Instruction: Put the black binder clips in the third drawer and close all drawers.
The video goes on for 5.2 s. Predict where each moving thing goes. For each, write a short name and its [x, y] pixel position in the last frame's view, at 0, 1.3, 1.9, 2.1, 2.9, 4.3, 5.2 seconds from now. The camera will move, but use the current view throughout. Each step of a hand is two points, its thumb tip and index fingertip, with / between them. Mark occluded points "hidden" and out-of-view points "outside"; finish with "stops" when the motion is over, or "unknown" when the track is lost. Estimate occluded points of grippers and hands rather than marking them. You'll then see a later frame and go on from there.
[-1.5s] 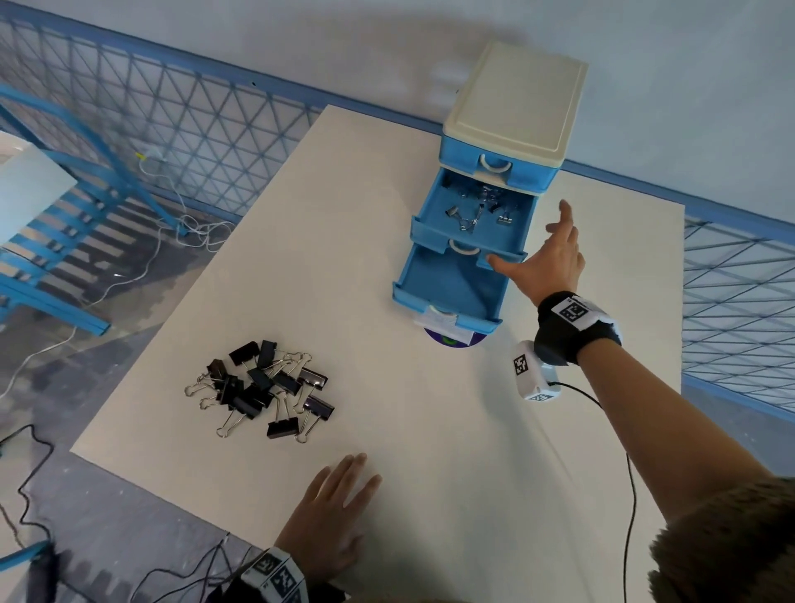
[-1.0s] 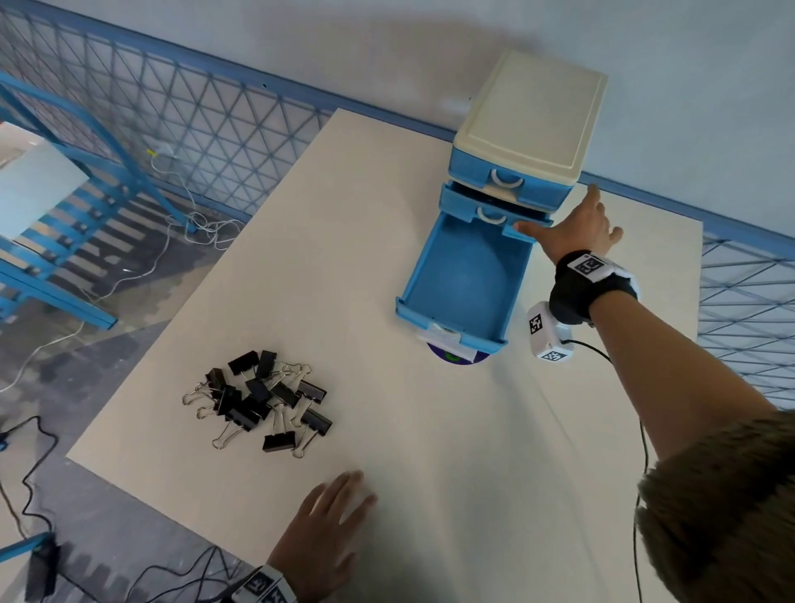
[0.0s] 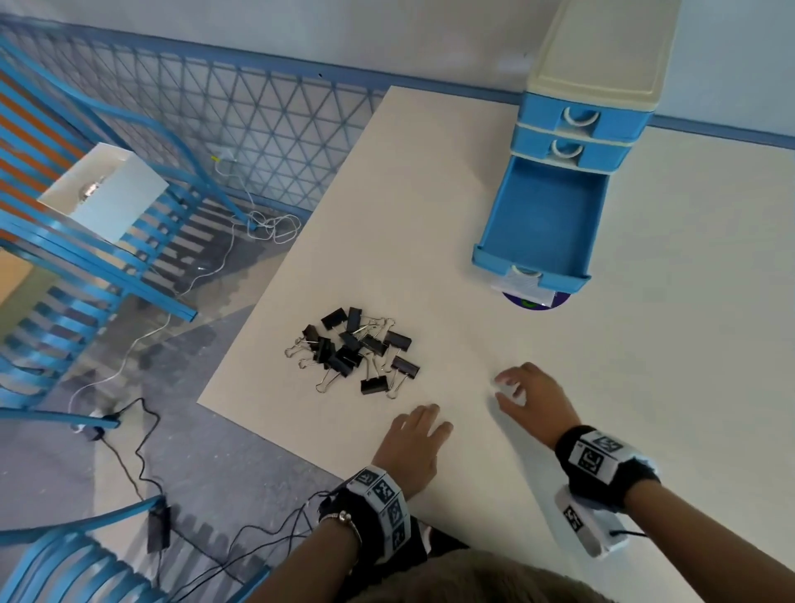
bunch of black binder clips: [401, 354] [430, 360] [453, 381] [473, 333] [563, 229] stops
bunch of black binder clips: [374, 384] [383, 379] [393, 355] [399, 341] [407, 341] [528, 240] [528, 240]
bunch of black binder clips: hidden hidden hidden hidden hidden [355, 364] [426, 368]
black binder clip: hidden hidden hidden hidden hidden [332, 355] [374, 377]
left hand: [423, 491]/[443, 449] [373, 392]/[390, 373] [382, 368]/[391, 354] [384, 362]/[393, 347] [394, 355]/[408, 344] [330, 392]/[309, 337] [370, 384]/[372, 361]
right hand: [497, 396]/[497, 384] [416, 383]/[426, 352] [441, 390]/[448, 375] [459, 347]/[468, 328] [542, 281]/[528, 276] [344, 383]/[330, 327] [413, 379]/[407, 365]

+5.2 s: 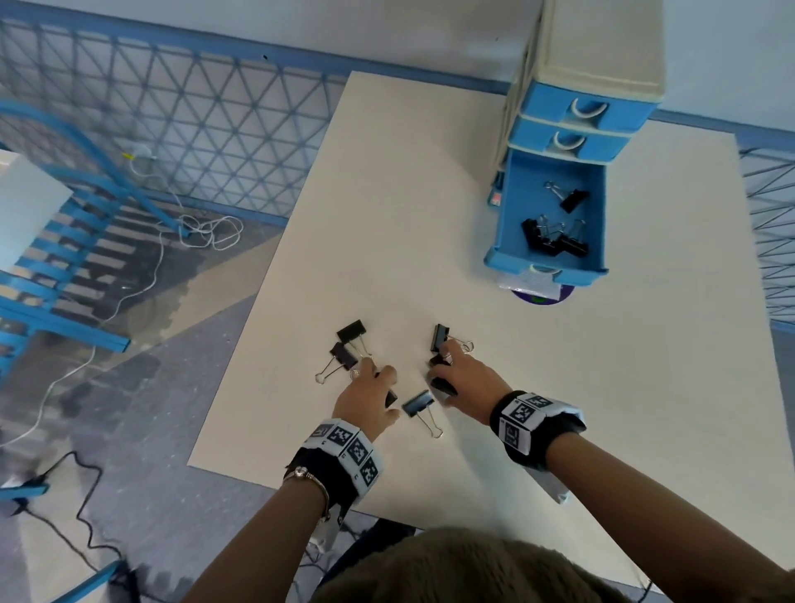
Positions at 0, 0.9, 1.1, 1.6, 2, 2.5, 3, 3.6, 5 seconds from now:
bunch of black binder clips: [441, 377] [574, 288] [591, 221] [562, 195] [562, 195] [562, 195] [562, 195] [562, 195] hidden
black binder clip: [386, 394] [500, 258] [534, 221] [543, 217] stops
pair of black binder clips: [347, 344] [347, 344] [347, 344] [347, 344] [347, 344] [353, 355] [367, 345] [444, 326] hidden
pair of black binder clips: [420, 405] [420, 405] [420, 405] [420, 405] [420, 402] [443, 378] [448, 339] [519, 327] hidden
left hand: [395, 407]/[392, 381] [531, 260]/[530, 245] [537, 216]/[562, 202] [372, 361]/[376, 334] [360, 378]/[336, 331] [350, 376]/[344, 342] [357, 389]/[374, 348] [449, 332]/[457, 308] [383, 416]/[368, 386]
right hand: [442, 395]/[431, 380] [574, 288]/[568, 268] [594, 222]/[591, 198] [503, 283]/[492, 269] [408, 416]/[408, 369] [438, 393]/[438, 376] [444, 363]/[436, 338] [512, 342]/[503, 322] [560, 275]/[585, 256]

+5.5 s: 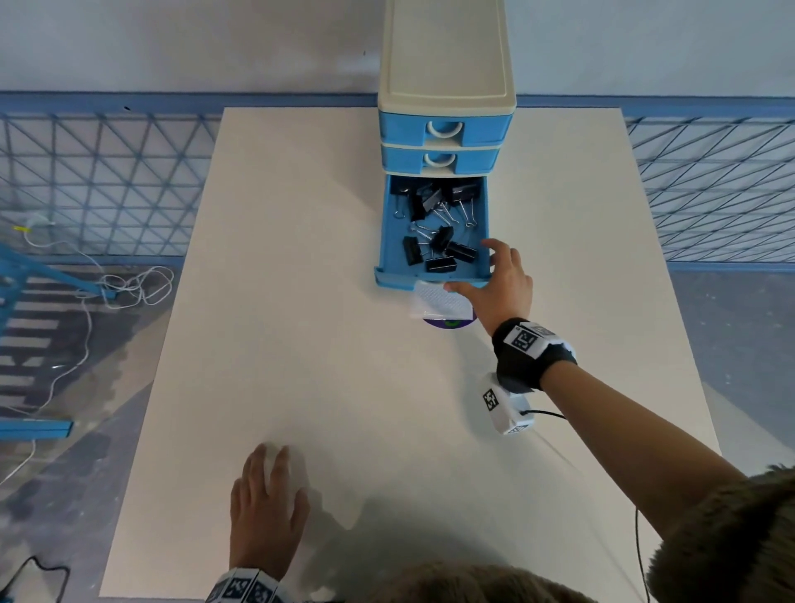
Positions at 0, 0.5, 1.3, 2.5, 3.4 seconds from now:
blue third drawer: [434, 235] [437, 221] [438, 215] [436, 187] [436, 187]
left hand: [303, 492]/[287, 455] [305, 491]/[287, 455] [309, 493]/[290, 455] [306, 481]/[285, 447] [316, 470]/[304, 453]
right hand: [444, 285]/[479, 246] [450, 251]/[491, 214] [466, 243]/[495, 214] [462, 213]/[487, 189] [459, 230]/[485, 199]

